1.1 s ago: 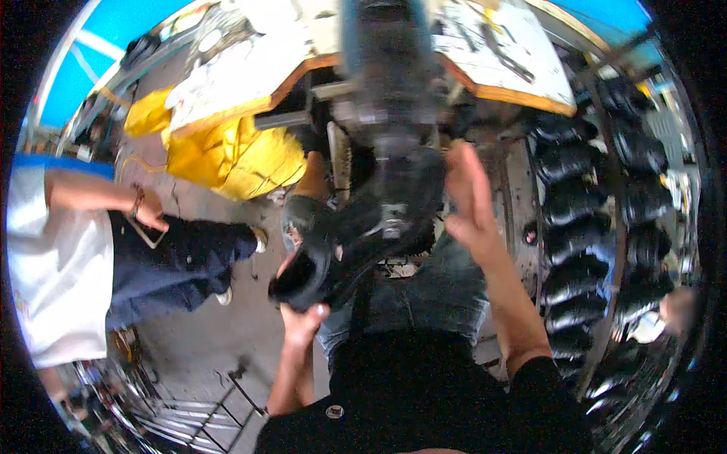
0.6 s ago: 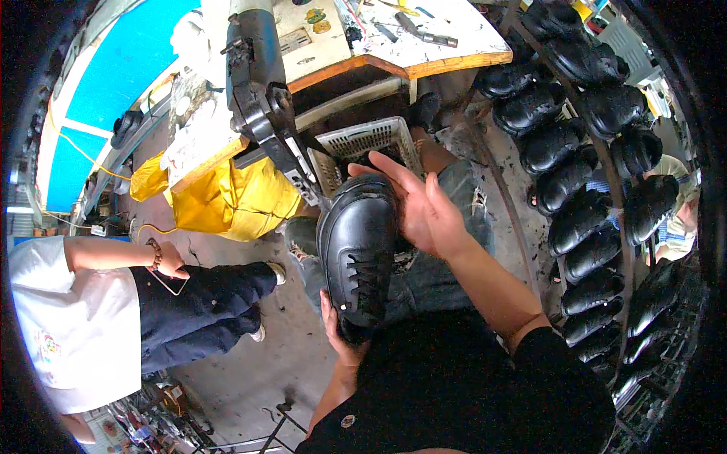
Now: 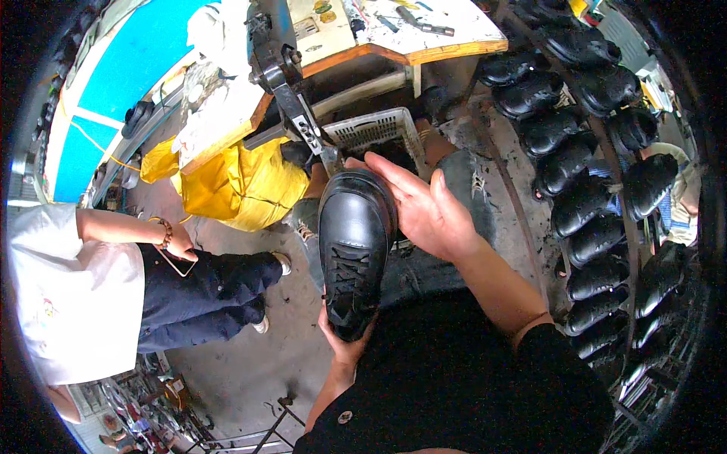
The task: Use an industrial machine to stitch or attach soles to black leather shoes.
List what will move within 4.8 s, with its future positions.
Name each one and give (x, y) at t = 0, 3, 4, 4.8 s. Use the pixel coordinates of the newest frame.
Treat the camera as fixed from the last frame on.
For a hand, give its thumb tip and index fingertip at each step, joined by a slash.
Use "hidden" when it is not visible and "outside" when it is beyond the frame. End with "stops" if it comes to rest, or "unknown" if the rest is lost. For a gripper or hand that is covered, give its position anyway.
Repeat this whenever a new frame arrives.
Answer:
black leather shoe: hidden hidden (412, 168) (349, 162)
left hand: (373, 316)/(325, 302) (402, 212)/(394, 197) (378, 214)/(331, 167) (295, 214)/(263, 189)
right hand: (444, 168)/(366, 158) (517, 95)/(518, 77) (497, 171)/(491, 148) (436, 150)/(437, 100)

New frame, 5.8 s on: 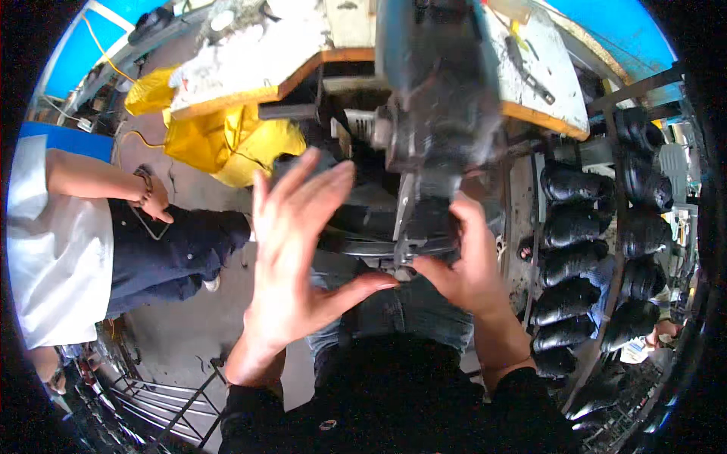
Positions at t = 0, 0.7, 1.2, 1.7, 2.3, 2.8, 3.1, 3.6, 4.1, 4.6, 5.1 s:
black leather shoe: (369, 213) (393, 219) (420, 215) (472, 208) (457, 218) (349, 210) (364, 215) (415, 226) (431, 230) (443, 233) (585, 207)
left hand: (386, 280)/(347, 179) (384, 271)/(363, 210) (381, 267)/(366, 197) (363, 252)/(348, 189) (317, 228)/(337, 196) (218, 237)/(208, 203) (361, 273)/(332, 179) (399, 286)/(371, 187) (393, 282)/(353, 206) (297, 221)/(352, 210) (390, 238)/(382, 219)
right hand: (404, 259)/(428, 195) (404, 260)/(428, 176) (449, 254)/(469, 184) (534, 237)/(563, 156) (522, 284)/(587, 152) (427, 269)/(471, 166) (401, 268)/(423, 157) (411, 284)/(454, 171) (488, 266)/(497, 216) (510, 299)/(537, 232) (582, 237)/(599, 232)

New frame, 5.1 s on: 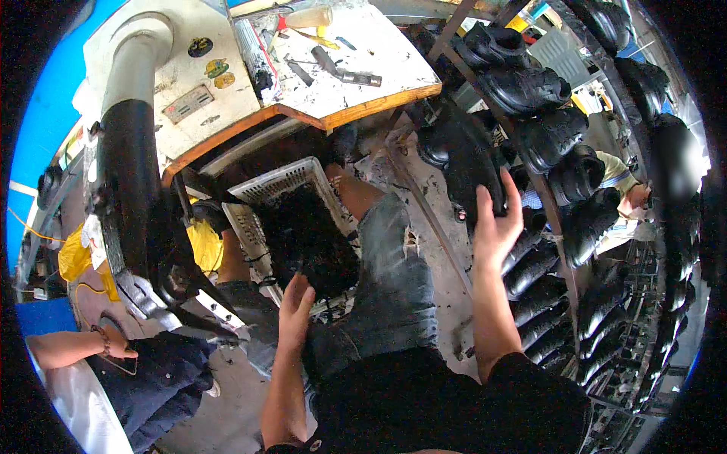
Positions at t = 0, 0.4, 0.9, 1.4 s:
left hand: (310, 290)/(299, 276) (327, 308)/(322, 295) (352, 310)/(343, 296) (347, 297)/(342, 284)
right hand: (481, 190)/(499, 174) (439, 113)/(453, 94) (463, 147)/(469, 136) (489, 160)/(498, 154)

